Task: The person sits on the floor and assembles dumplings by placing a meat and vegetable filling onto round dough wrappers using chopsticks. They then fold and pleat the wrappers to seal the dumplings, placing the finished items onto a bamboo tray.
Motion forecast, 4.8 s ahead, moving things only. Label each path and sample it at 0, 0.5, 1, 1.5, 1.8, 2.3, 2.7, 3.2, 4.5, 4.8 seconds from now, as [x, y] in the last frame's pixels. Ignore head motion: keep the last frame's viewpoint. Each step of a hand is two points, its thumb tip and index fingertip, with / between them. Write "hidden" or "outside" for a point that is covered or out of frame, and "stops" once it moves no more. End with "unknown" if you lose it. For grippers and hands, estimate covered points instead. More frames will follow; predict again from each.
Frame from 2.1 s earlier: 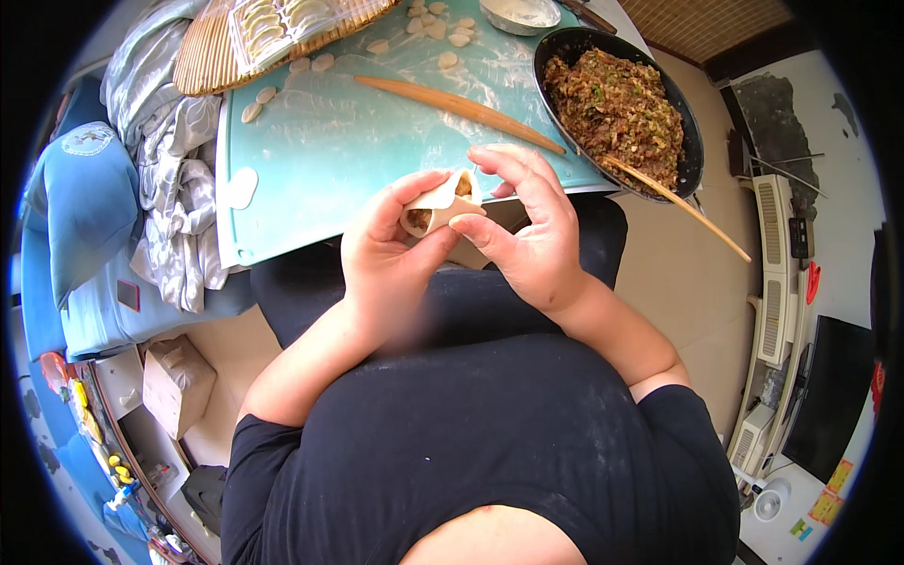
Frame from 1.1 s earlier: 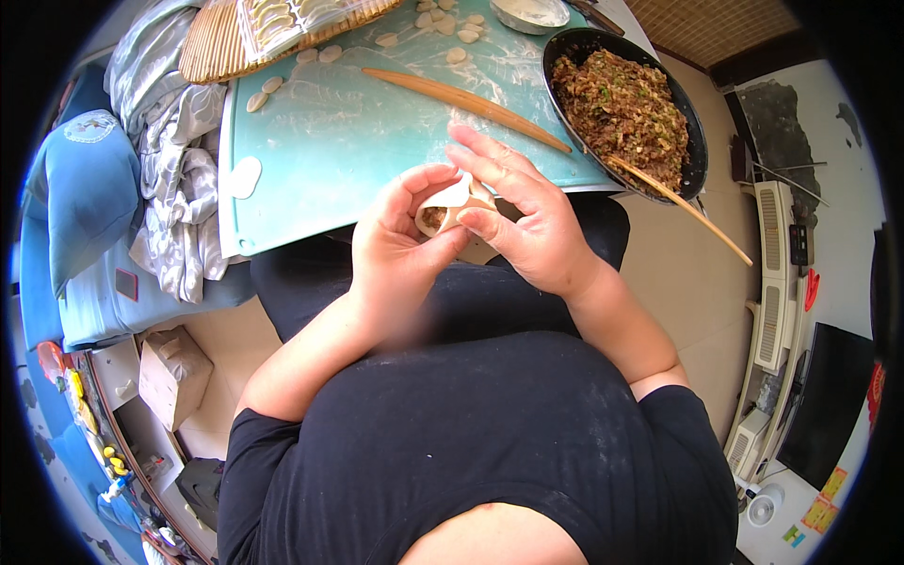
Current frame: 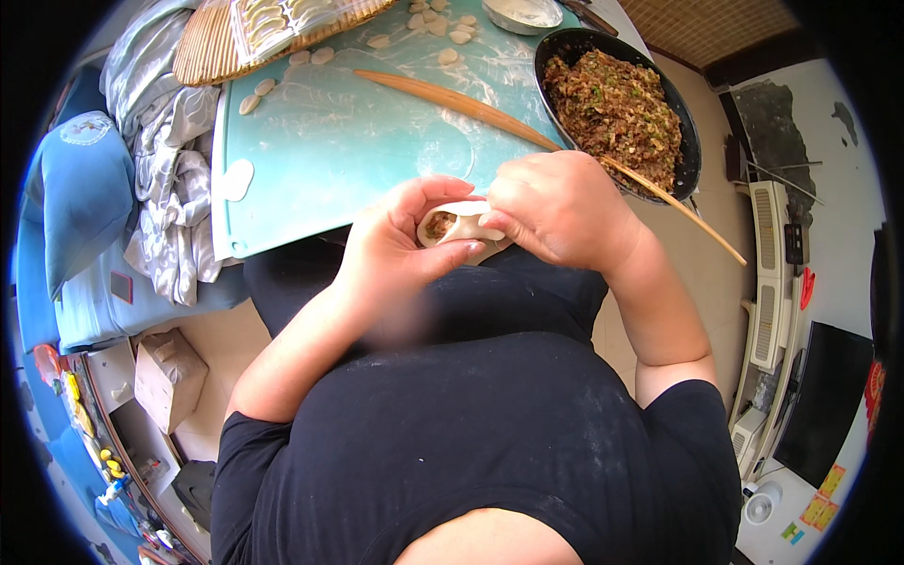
filled dumpling: [458, 223] [447, 229] [444, 211] [440, 208] [451, 201] [456, 203] [470, 198] [470, 184] [461, 202] [471, 191]
left hand: [472, 247]/[466, 187] [468, 255]/[464, 196] [461, 233]/[453, 183] [456, 233]/[454, 176] [456, 231]/[464, 176] [444, 202]/[440, 188] [445, 191]/[438, 181] [440, 209]/[437, 182] [434, 195]/[432, 186] [454, 212]/[449, 182]
right hand: [486, 222]/[506, 209] [483, 240]/[502, 230] [481, 205]/[494, 207] [490, 214]/[488, 214] [483, 201]/[452, 164] [465, 223]/[445, 183] [471, 219]/[453, 182] [477, 201]/[464, 168] [462, 217]/[445, 188] [469, 205]/[455, 172]

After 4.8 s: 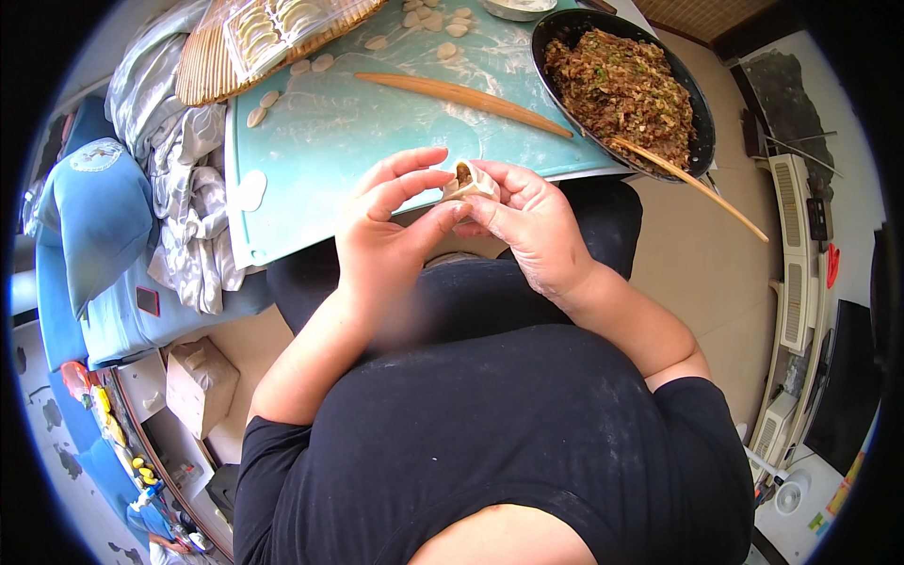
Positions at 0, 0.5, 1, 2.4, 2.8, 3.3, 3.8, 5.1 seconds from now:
filled dumpling: [472, 184] [468, 190] [468, 196] [471, 210] [465, 220] [459, 206] [462, 199] [435, 204]
left hand: [457, 206]/[448, 177] [446, 199]/[443, 188] [445, 205]/[450, 178] [451, 217]/[454, 192] [448, 216]/[449, 194] [444, 214]/[427, 193] [442, 211]/[419, 184] [438, 229]/[431, 166]
right hand: [471, 197]/[455, 165] [467, 205]/[451, 167] [468, 209]/[451, 173] [465, 221]/[442, 190] [465, 224]/[436, 198] [473, 216]/[445, 184] [475, 209]/[452, 178] [464, 212]/[485, 212]

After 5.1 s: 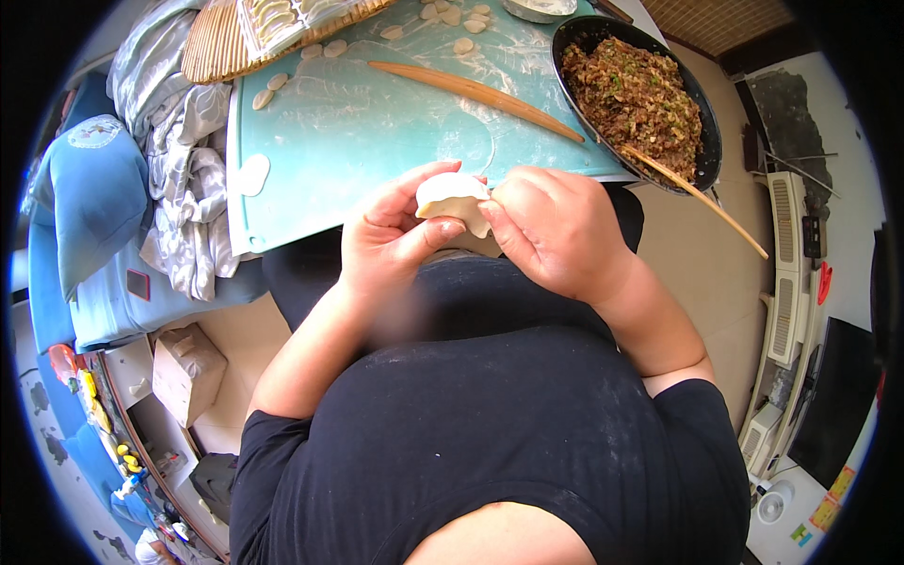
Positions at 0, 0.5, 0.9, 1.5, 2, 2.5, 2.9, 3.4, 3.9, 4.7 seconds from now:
filled dumpling: [453, 199] [461, 198] [452, 166] outside outside stops
round dough wrapper: [253, 174] [253, 174] [253, 174] [253, 174] [253, 174] [253, 174] [275, 179] [311, 149] [432, 164] [496, 169]
pair of wooden chopsticks: [699, 196] [699, 196] [699, 196] [699, 196] [699, 196] [699, 196] [699, 196] [699, 196] [699, 196] [730, 163]
left hand: [457, 225]/[454, 160] [456, 209]/[456, 160] [444, 177]/[440, 148] [351, 157]/[349, 153] [356, 160]/[356, 160] [366, 163]/[361, 159] [363, 156]/[365, 153] [304, 151]/[339, 124] [421, 140]/[441, 136] [497, 147]/[506, 149]
right hand: [487, 210]/[507, 212] [479, 203]/[497, 206] [458, 164]/[439, 146] outside outside [246, 93]/[237, 93] [275, 167]/[273, 158] [320, 131]/[330, 124] [629, 187]/[624, 194] [706, 137]/[693, 140]

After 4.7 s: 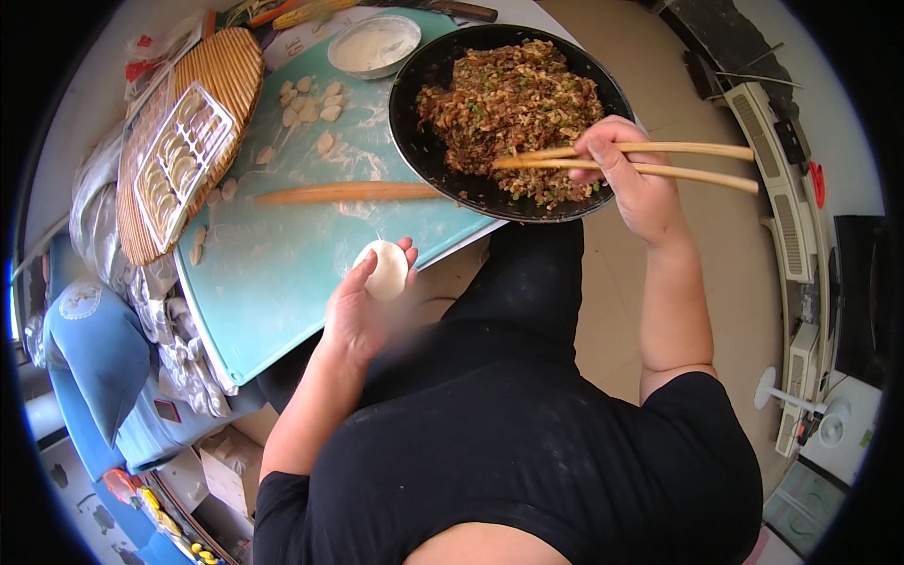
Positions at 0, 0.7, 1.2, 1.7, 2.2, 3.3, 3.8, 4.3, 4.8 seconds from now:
round dough wrapper: [381, 270] [409, 256] [426, 244] [450, 221] [436, 219] [426, 240] [420, 242] [418, 250] [418, 254]
pair of wooden chopsticks: [627, 158] [588, 136] [596, 165] [598, 171] [528, 311] [539, 310] [543, 312] [572, 229] [565, 236]
left hand: [373, 251]/[389, 240] [392, 236]/[416, 232] [400, 221]/[438, 218] [413, 198]/[460, 189] [396, 206]/[440, 188] [376, 220]/[436, 202] [374, 222]/[429, 206] [367, 227]/[427, 213] [367, 228]/[430, 216]
right hand: [583, 139]/[571, 148] [558, 119]/[546, 129] [569, 147]/[554, 154] [613, 145]/[586, 154] [505, 309]/[503, 285] [536, 350]/[536, 315] [566, 360]/[554, 313] [656, 202]/[613, 204] [626, 210]/[587, 215]

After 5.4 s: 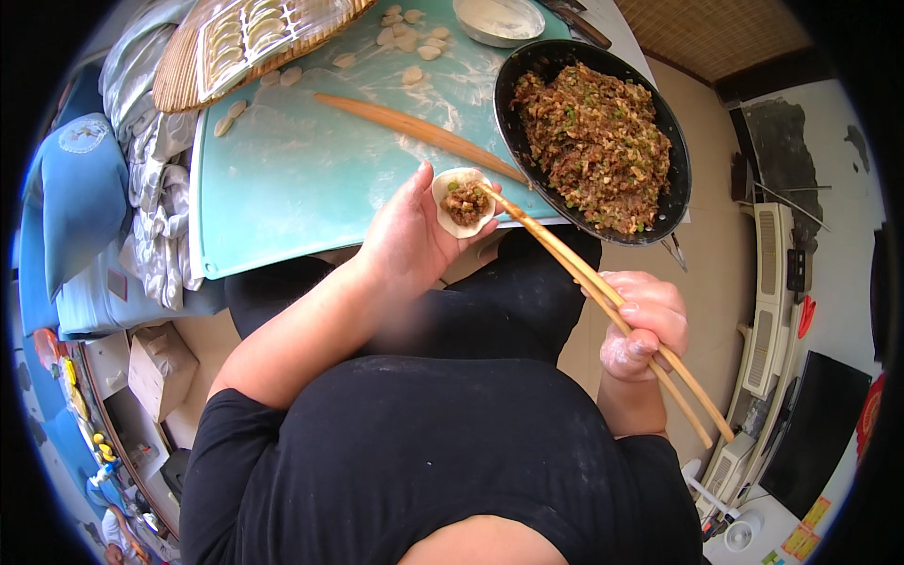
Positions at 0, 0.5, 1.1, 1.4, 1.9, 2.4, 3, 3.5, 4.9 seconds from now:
round dough wrapper: [463, 202] [464, 181] [450, 177] [467, 210] [462, 221] [477, 247] [464, 225] [449, 210] [434, 250]
pair of wooden chopsticks: [610, 301] [548, 316] [546, 318] [623, 263] [619, 268] [609, 222] [602, 218] [595, 215] [647, 252]
left hand: [424, 161]/[486, 173] [415, 151]/[482, 148] [401, 154]/[465, 141] [425, 165]/[493, 178] [417, 167]/[490, 187] [439, 178]/[518, 216] [425, 170]/[492, 195] [399, 166]/[472, 174] [411, 205]/[465, 225]
right hand: [635, 355]/[622, 306] [526, 357]/[543, 317] [520, 354]/[538, 316] [685, 289]/[643, 258] [681, 290]/[645, 265] [676, 185]/[647, 201] [674, 188]/[635, 198] [674, 213]/[640, 213] [465, 304]/[469, 286]

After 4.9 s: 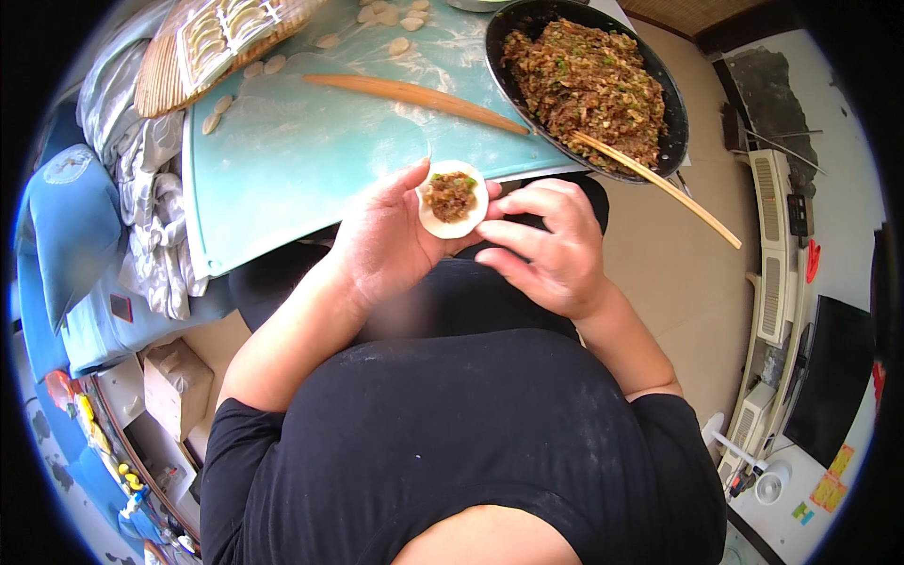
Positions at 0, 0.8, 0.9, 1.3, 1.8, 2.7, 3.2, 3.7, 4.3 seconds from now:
round dough wrapper: [452, 199] [402, 221] [398, 224] [391, 249] [387, 250] [379, 234] [371, 219] stops
left hand: [424, 155]/[480, 171] [397, 209]/[429, 187] [408, 243]/[425, 187] [426, 268]/[422, 197] [421, 271]/[407, 174] [408, 251]/[402, 197] [387, 250]/[376, 180] [379, 248]/[356, 184] [385, 249]/[367, 193]
right hand: [490, 250]/[494, 228] [421, 245]/[427, 229] [421, 242]/[427, 226] [417, 253]/[420, 235] [417, 253]/[406, 228] [406, 232]/[397, 217] [415, 225]/[403, 208] [402, 232]/[414, 223] [401, 227]/[407, 212]

